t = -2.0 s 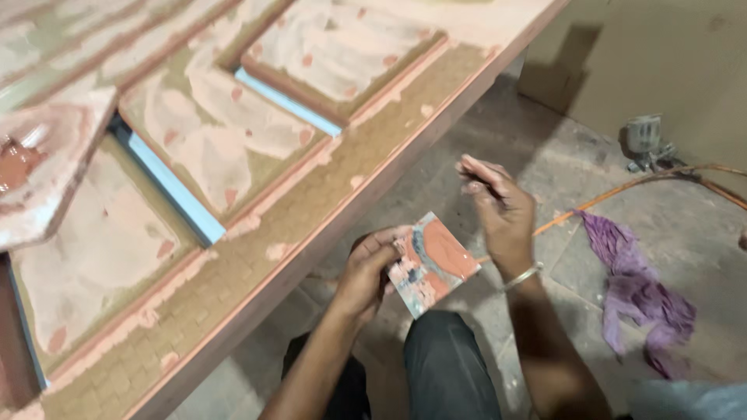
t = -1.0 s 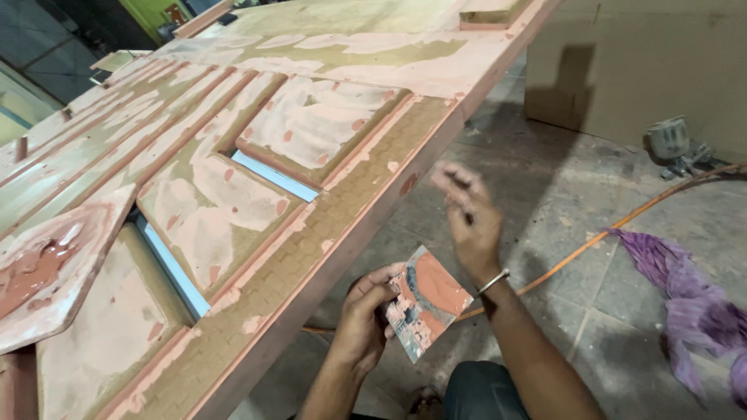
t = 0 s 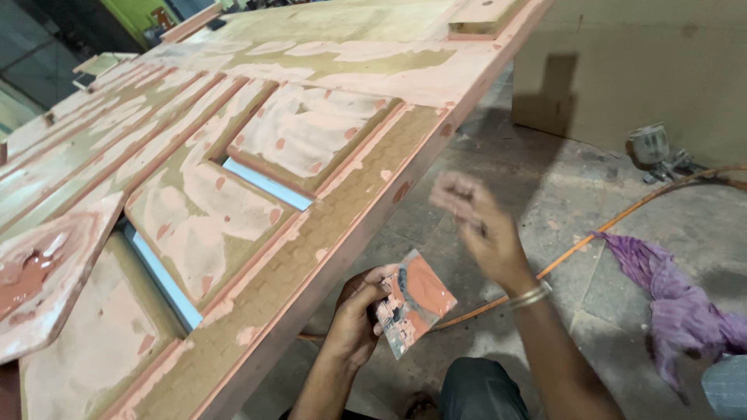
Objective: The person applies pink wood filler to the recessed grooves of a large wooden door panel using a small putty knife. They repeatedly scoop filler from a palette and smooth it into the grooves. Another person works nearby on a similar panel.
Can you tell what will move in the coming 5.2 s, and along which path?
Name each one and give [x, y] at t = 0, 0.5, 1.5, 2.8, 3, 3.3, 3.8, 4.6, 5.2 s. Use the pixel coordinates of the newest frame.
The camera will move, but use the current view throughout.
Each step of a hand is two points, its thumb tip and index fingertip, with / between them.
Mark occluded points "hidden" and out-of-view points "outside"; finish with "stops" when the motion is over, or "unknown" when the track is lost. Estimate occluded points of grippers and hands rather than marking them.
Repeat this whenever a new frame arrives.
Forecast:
small metal putty blade with pink filler: [413, 303] [402, 327] [352, 348] outside outside outside outside outside outside
left hand: [384, 288]/[406, 272] [375, 311]/[395, 300] [322, 343]/[322, 320] outside outside outside outside outside outside
right hand: [464, 223]/[444, 180] [459, 325]/[425, 321] [389, 277]/[366, 251] [321, 359]/[288, 329] [321, 372]/[275, 352] [326, 362]/[299, 335] outside outside outside

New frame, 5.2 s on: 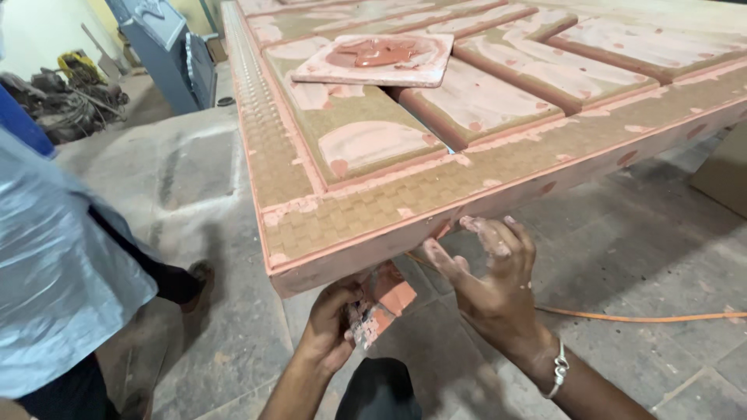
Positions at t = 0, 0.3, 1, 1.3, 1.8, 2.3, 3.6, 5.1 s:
small metal putty blade with pink filler: [382, 304] [382, 313] [355, 318] [390, 331] [553, 373] outside outside [155, 192]
left hand: [357, 291]/[367, 281] [357, 301]/[372, 282] [331, 307]/[350, 296] [369, 310]/[382, 304] [529, 337]/[548, 328] [740, 166]/outside outside [187, 179]/[180, 197]
right hand: [462, 260]/[436, 242] [472, 264]/[447, 241] [373, 292]/[341, 278] [444, 320]/[402, 302] [652, 368]/[616, 309] outside unknown

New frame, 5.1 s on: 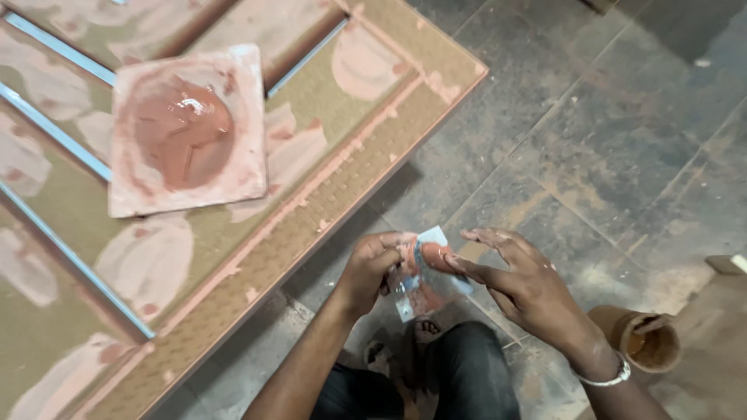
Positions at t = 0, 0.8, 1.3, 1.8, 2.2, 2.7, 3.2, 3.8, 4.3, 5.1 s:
small metal putty blade with pink filler: [426, 274] [396, 231] [387, 230] [385, 228] [380, 232] [346, 241] [337, 254] [327, 262] [314, 270] [300, 304]
left hand: [403, 251]/[421, 248] [374, 224]/[387, 210] [368, 226]/[381, 209] [366, 225]/[378, 207] [358, 225]/[366, 213] [322, 243]/[331, 231] [313, 253]/[321, 241] [303, 259]/[309, 246] [292, 270]/[294, 261] [276, 301]/[284, 288]
right hand: [487, 281]/[455, 258] [421, 161]/[417, 138] [424, 158]/[420, 141] [456, 119]/[458, 96] [426, 235]/[402, 237] [392, 222]/[378, 208] [376, 239]/[351, 237] [355, 265]/[325, 272] [330, 256]/[308, 253] [321, 292]/[291, 300]

